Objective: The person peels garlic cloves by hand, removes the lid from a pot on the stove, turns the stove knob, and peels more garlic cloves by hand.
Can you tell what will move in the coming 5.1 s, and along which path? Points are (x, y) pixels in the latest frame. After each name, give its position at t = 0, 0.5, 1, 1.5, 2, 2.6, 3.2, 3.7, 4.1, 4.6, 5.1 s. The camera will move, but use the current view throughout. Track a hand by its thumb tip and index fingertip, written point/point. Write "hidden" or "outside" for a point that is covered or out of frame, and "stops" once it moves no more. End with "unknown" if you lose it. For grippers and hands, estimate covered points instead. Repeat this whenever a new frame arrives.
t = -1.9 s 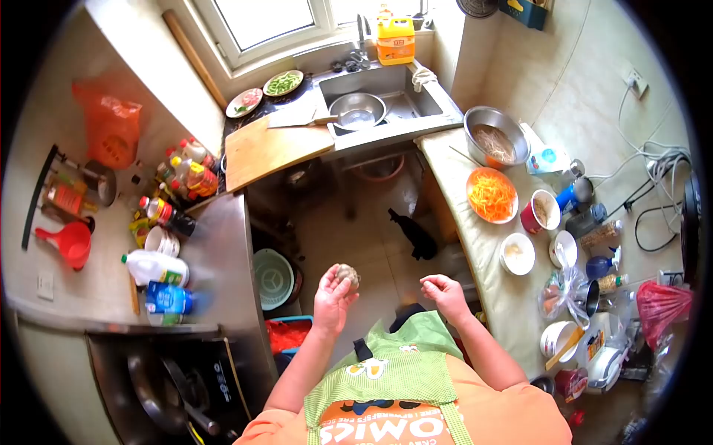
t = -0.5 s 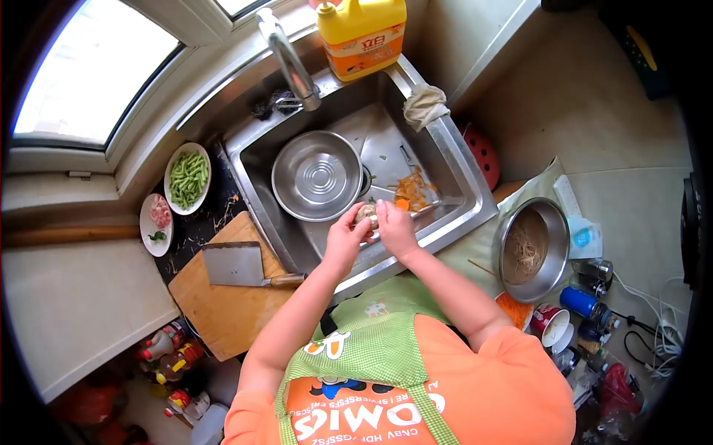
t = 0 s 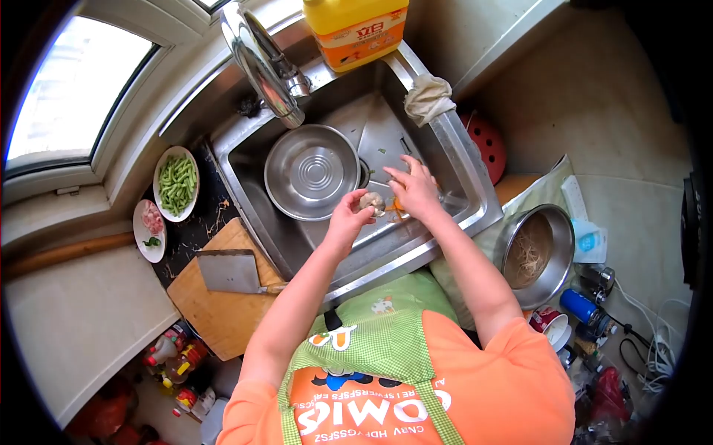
garlic bulb: (372, 204) (379, 190) (374, 192) (377, 193) (373, 197) (379, 198) (377, 200) (374, 196) (381, 196) (373, 193) (372, 192)
left hand: (372, 205)/(367, 191) (386, 195)/(379, 181) (375, 197)/(369, 181) (387, 196)/(380, 183) (376, 200)/(368, 187) (384, 200)/(384, 188) (367, 192)/(371, 188) (382, 202)/(369, 183) (388, 206)/(376, 191) (378, 207)/(372, 185) (370, 196)/(368, 181)
right hand: (393, 185)/(389, 171) (388, 183)/(385, 185) (393, 183)/(393, 182) (387, 180)/(382, 185) (389, 182)/(393, 172) (389, 183)/(382, 188) (387, 180)/(381, 185) (384, 189)/(385, 187) (393, 181)/(387, 188) (378, 188)/(378, 178) (383, 178)/(374, 185)

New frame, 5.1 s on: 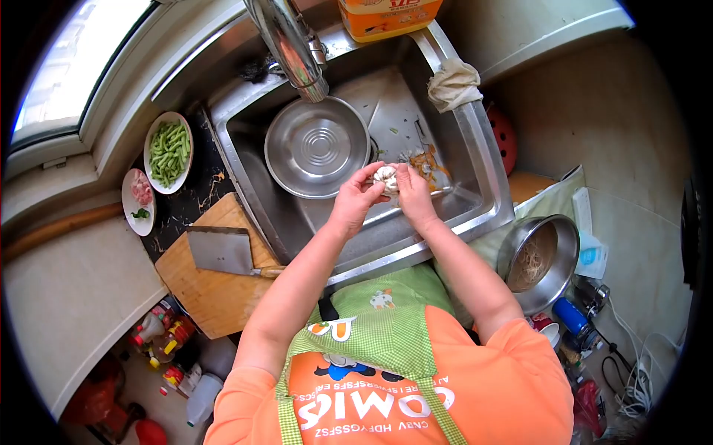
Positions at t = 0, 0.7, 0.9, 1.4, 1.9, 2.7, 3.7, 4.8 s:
garlic bulb: (385, 178) (344, 181) (338, 183) hidden hidden (345, 158) (331, 207) (310, 239)
left hand: (384, 183)/(382, 165) (362, 184)/(360, 171) (343, 166)/(340, 162) (346, 136)/(355, 133) (339, 138)/(351, 144) (332, 109)/(332, 105) (314, 173)/(336, 174) (334, 238)/(326, 223)
right hand: (399, 165)/(388, 171) (347, 167)/(354, 166) (286, 79)/(275, 64) (348, 136)/(344, 135) (348, 134)/(343, 143) (343, 133)/(337, 136) (336, 194)/(330, 183) (372, 197)/(375, 190)

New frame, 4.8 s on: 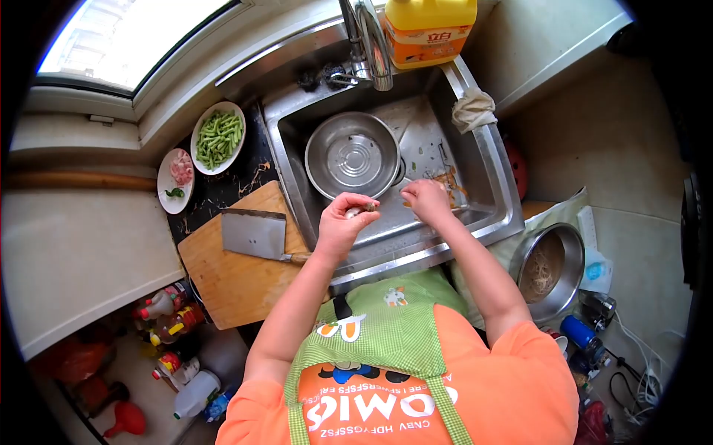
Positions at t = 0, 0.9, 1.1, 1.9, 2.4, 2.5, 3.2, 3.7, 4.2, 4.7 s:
garlic bulb: (353, 212) hidden hidden hidden hidden hidden (369, 228) (365, 222) (366, 227) (367, 233)
small garlic clove: (371, 207) (389, 216) (390, 214) (374, 206) (389, 216) (389, 218) (377, 201) (387, 205) (392, 208) (376, 209)
left hand: (374, 214)/(369, 200) (385, 222)/(383, 213) (387, 221)/(382, 211) (374, 212)/(375, 202) (387, 222)/(385, 212) (387, 224)/(384, 214) (370, 204)/(370, 195) (385, 214)/(382, 202) (385, 216)/(387, 206) (366, 203)/(377, 206)
right hand: (403, 195)/(406, 190) (391, 215)/(393, 216) (392, 212)/(392, 213) (403, 199)/(404, 196) (398, 220)/(399, 218) (398, 221)/(399, 220) (395, 204)/(395, 202) (396, 210)/(395, 208) (403, 216)/(405, 215) (410, 223)/(411, 220)

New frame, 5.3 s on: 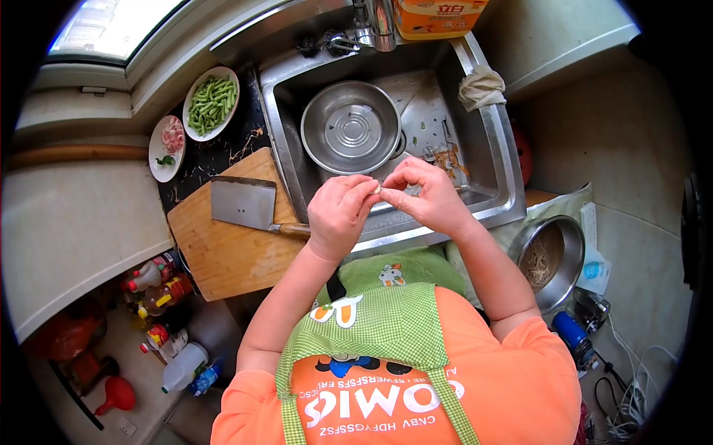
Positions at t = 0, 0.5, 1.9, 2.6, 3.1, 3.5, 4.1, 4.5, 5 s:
garlic bulb: (357, 208) (356, 210) (356, 212) (369, 191) (372, 185) (379, 190) (368, 190) (363, 199) (359, 200)
small garlic clove: (378, 189) (363, 184) (355, 179) (406, 177) hidden hidden hidden hidden hidden
left hand: (378, 193)/(371, 184) (350, 180)/(360, 178) (333, 168)/(361, 181) (340, 170)/(366, 165) (372, 191)/(367, 165) (388, 199)/(384, 172) (372, 190)/(372, 168) (388, 199)/(382, 170) (377, 192)/(378, 169)
right hand: (388, 193)/(390, 189) (403, 187)/(408, 189) (393, 179)/(386, 158) (403, 176)/(397, 174) (382, 198)/(394, 181) (386, 194)/(395, 189) (397, 174)/(393, 182) (399, 169)/(382, 192) (390, 182)/(387, 182)

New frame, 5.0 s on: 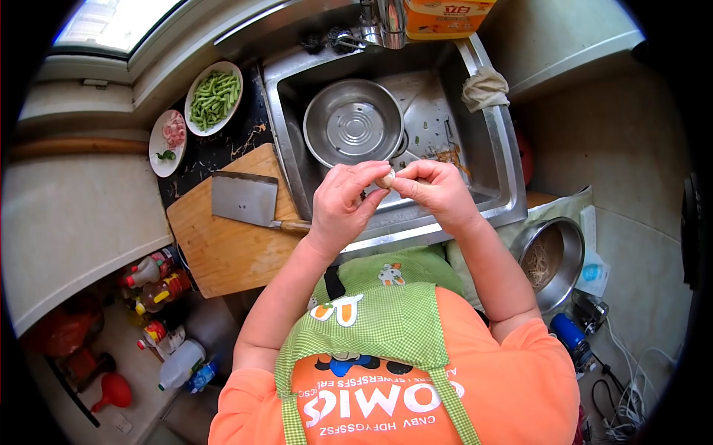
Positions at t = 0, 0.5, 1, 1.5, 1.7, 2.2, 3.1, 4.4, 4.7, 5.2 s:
garlic bulb: (364, 197) (360, 199) (366, 201) (371, 204) (370, 212) (369, 207) (367, 199) hidden (363, 193) (366, 207)
plump garlic clove: (387, 179) (387, 187) (390, 186) (365, 175) (367, 178) (389, 199) (387, 183) (394, 187) (393, 185) (377, 172)
left hand: (383, 190)/(384, 166) (389, 202)/(387, 171) (391, 199)/(388, 170) (343, 169)/(374, 169) (345, 174)/(378, 175) (388, 213)/(389, 186) (382, 187)/(389, 177) (386, 190)/(393, 173) (389, 191)/(394, 175) (374, 176)/(373, 161)
right hand: (397, 179)/(393, 179) (403, 184)/(395, 185) (404, 182)/(397, 184) (382, 210)/(395, 202) (388, 203)/(397, 197) (402, 201)/(396, 195) (402, 187)/(398, 184) (406, 189)/(407, 187) (407, 188)/(409, 189) (392, 187)/(398, 177)

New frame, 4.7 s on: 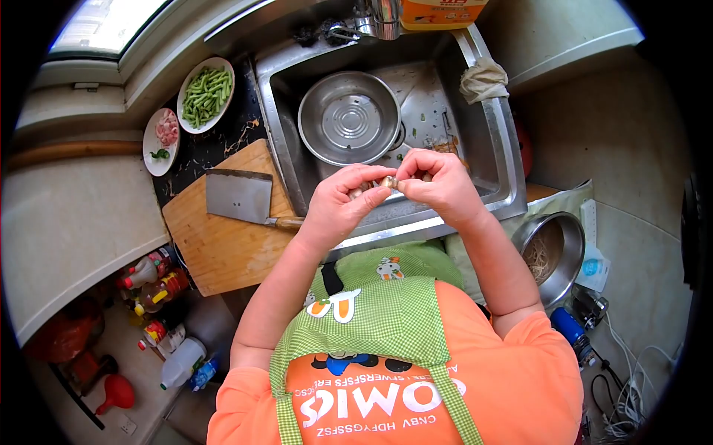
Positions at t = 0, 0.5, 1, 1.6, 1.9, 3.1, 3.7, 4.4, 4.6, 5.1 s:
garlic bulb: (358, 191) (360, 206) (365, 219) (352, 213) (349, 193) (340, 195) (338, 202) hidden hidden hidden
plump garlic clove: (389, 182) (372, 169) (383, 179) (364, 180) (380, 182) (374, 183) (371, 184) hidden hidden hidden
left hand: (385, 189)/(390, 172) (368, 174)/(367, 157) (374, 179)/(383, 167) (360, 182)/(363, 167) (376, 189)/(371, 172) (373, 191)/(368, 174) (369, 196)/(363, 182) (345, 214)/(345, 202) (325, 242)/(320, 237) (279, 331)/(272, 330)
right hand: (403, 185)/(405, 187) (387, 185)/(393, 175) (403, 186)/(406, 184) (409, 193)/(414, 187) (400, 176)/(385, 170) (381, 170)/(377, 185) (379, 187)/(383, 182) (367, 204)/(363, 203) (348, 222)/(345, 219) (287, 310)/(277, 312)

